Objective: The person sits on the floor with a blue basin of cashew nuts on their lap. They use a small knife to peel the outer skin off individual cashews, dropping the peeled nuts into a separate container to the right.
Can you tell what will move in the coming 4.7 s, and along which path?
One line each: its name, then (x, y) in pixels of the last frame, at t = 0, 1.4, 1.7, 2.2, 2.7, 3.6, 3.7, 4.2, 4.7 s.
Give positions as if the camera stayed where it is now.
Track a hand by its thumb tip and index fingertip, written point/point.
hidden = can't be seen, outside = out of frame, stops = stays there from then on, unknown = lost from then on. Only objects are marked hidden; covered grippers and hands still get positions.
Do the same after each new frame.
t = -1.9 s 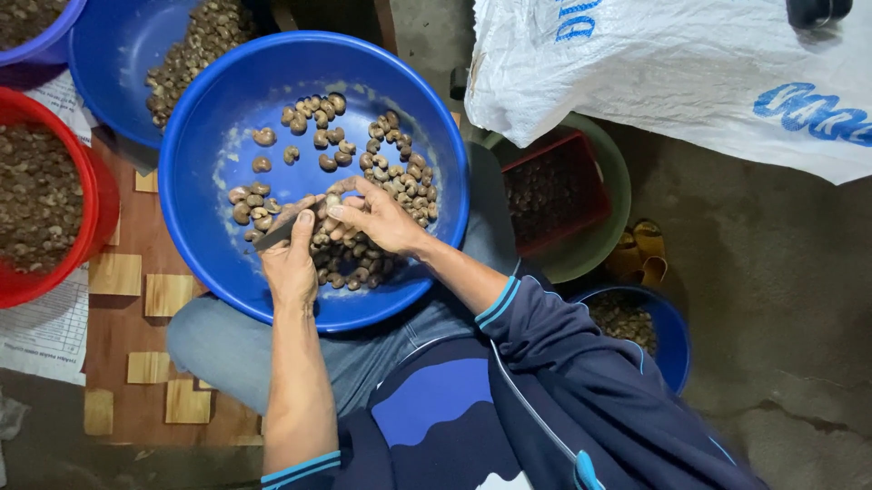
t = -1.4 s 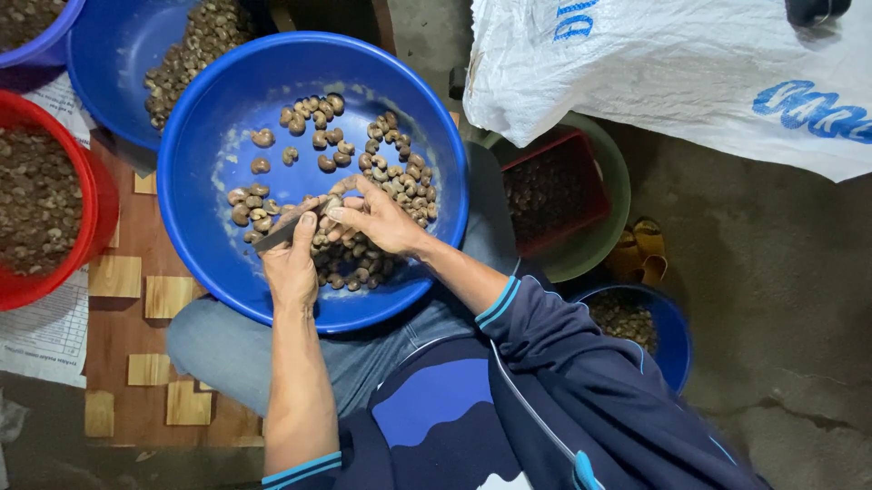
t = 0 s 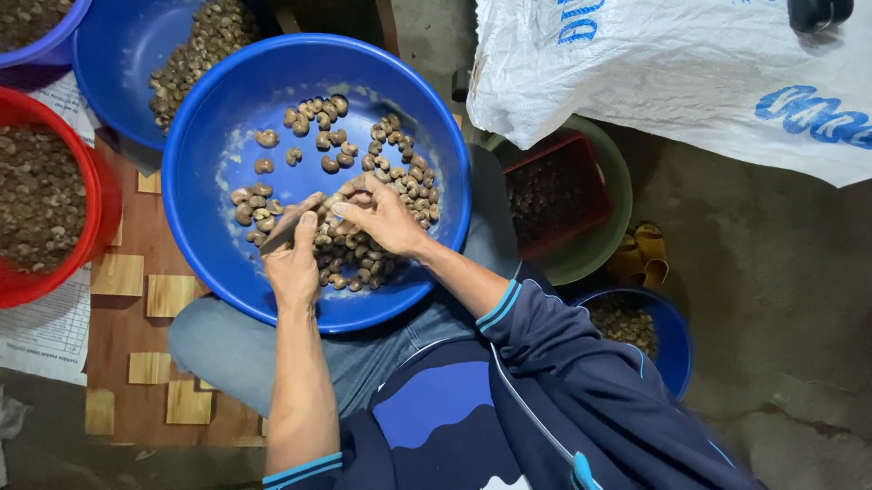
small flat knife: (289, 231) (287, 233) (288, 233) (287, 233) (288, 234) (269, 230) (256, 235) (234, 247) (245, 244)
left hand: (311, 213)/(314, 201) (309, 216)/(312, 201) (311, 215)/(316, 201) (307, 216)/(309, 204) (309, 217)/(313, 205) (287, 215)/(290, 202) (272, 220)/(272, 209) (253, 230)/(252, 216) (262, 232)/(266, 219)
right hand: (339, 208)/(342, 193) (337, 208)/(332, 214) (339, 207)/(330, 209) (339, 207)/(332, 192) (342, 208)/(337, 192) (536, 156)/(543, 152) (547, 166)/(555, 162) (521, 152)/(510, 156) (322, 249)/(312, 241)

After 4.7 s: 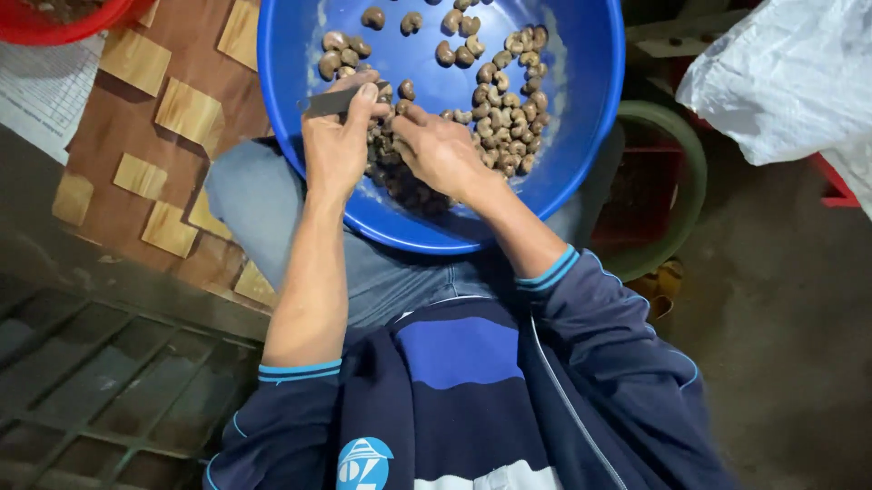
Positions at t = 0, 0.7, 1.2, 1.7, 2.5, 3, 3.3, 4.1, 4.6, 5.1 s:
small flat knife: (342, 99) (372, 112) (375, 113) (376, 114) (369, 110) (374, 113) (363, 111) (374, 118) (376, 124) (370, 109)
cashew nut: hidden (424, 99) (424, 108) (429, 106) (421, 104) (425, 106) (423, 106) (424, 99) (423, 100) (619, 123)
left hand: (370, 94)/(376, 81) (402, 103)/(411, 84) (404, 108)/(414, 92) (409, 109)/(415, 93) (400, 102)/(409, 90) (409, 108)/(416, 99) (393, 106)/(399, 95) (399, 112)/(404, 96) (404, 109)/(411, 92) (397, 105)/(401, 94)
right hand: (407, 145)/(402, 132) (435, 103)/(419, 86) (430, 113)/(428, 84) (438, 108)/(426, 85) (428, 117)/(425, 86) (426, 122)/(431, 91) (422, 124)/(427, 97) (434, 109)/(418, 78) (433, 113)/(421, 83) (612, 140)/(622, 112)

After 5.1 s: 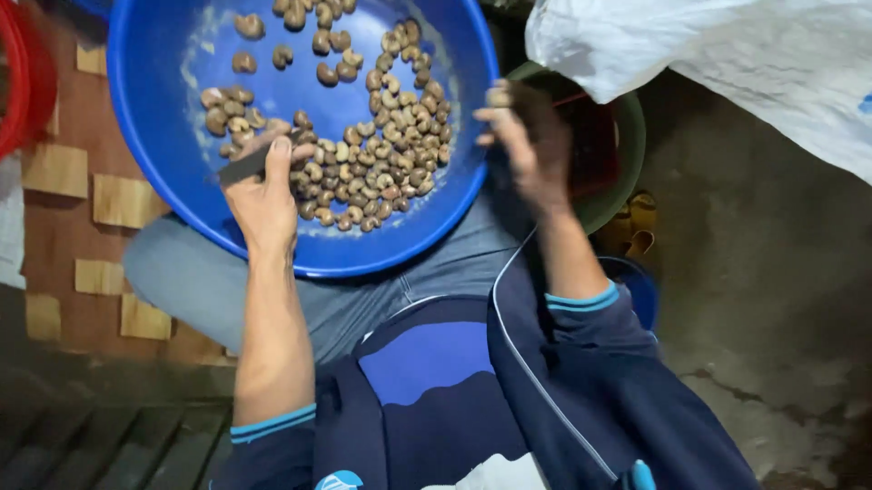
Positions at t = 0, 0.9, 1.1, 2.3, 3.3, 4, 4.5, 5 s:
small flat knife: (259, 159) (216, 167) (221, 167) (246, 166) (255, 169) stops
cashew nut: hidden hidden (288, 131) (304, 134) stops
left hand: (284, 148)/(286, 136) (233, 152)/(240, 136) (237, 155)/(241, 140) (269, 146)/(275, 127) (278, 155)/(285, 136) stops
right hand: (496, 116)/(499, 87) (329, 179)/(304, 155) (304, 166)/(278, 145) (306, 132)/(304, 121) (307, 149)/(304, 127) stops

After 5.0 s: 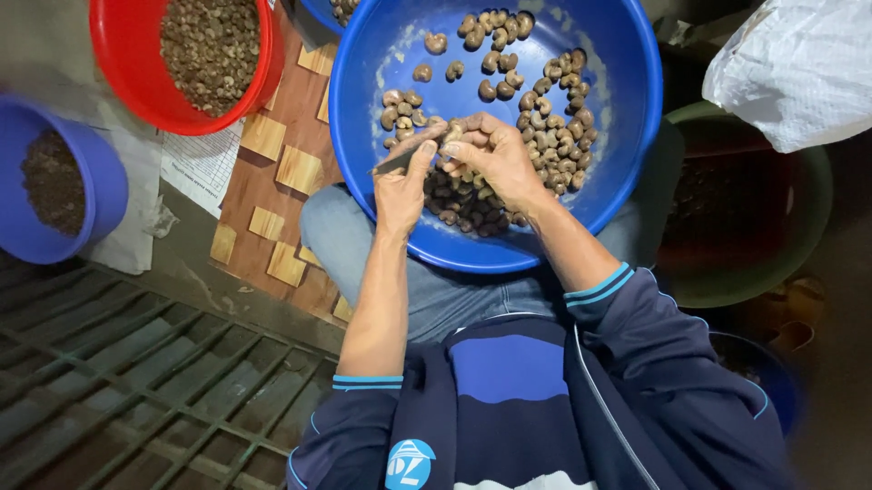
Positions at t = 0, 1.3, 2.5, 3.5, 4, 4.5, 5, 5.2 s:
small flat knife: (407, 157) (410, 160) (399, 157) (391, 162) (388, 167) (394, 163) stops
left hand: (431, 147)/(439, 130) (432, 147)/(441, 131) (419, 149)/(423, 136) (411, 154)/(422, 140) (413, 159)/(418, 141) (415, 154)/(425, 144) stops
right hand: (452, 144)/(454, 130) (466, 130)/(463, 131) (646, 141)/(651, 146) (452, 153)/(450, 128) (454, 159)/(449, 127) (446, 164)/(446, 135) (439, 167)/(447, 137) (438, 167)/(451, 134)

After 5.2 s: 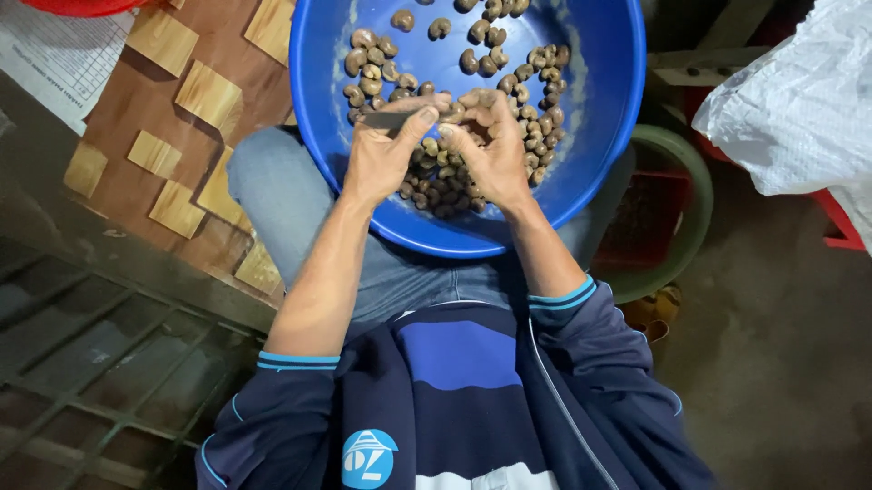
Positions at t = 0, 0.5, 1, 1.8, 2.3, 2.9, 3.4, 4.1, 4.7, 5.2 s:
small flat knife: (401, 118) (397, 119) (406, 124) (398, 118) (403, 118) (403, 120) (410, 122) (411, 123) (403, 118) (386, 102)
left hand: (432, 116)/(439, 105) (425, 108)/(437, 99) (436, 114)/(446, 104) (428, 111)/(436, 100) (429, 110)/(436, 99) (428, 107)/(441, 96) (440, 115)/(448, 103) (443, 118)/(450, 104) (436, 109)/(442, 96) (416, 99)/(422, 90)
right hand: (443, 133)/(464, 100) (445, 126)/(464, 105) (451, 127)/(455, 108) (448, 126)/(455, 113) (447, 124)/(460, 115) (445, 127)/(456, 121) (460, 116)/(449, 123) (458, 122)/(448, 113) (463, 122)/(452, 112) (653, 188)/(663, 167)

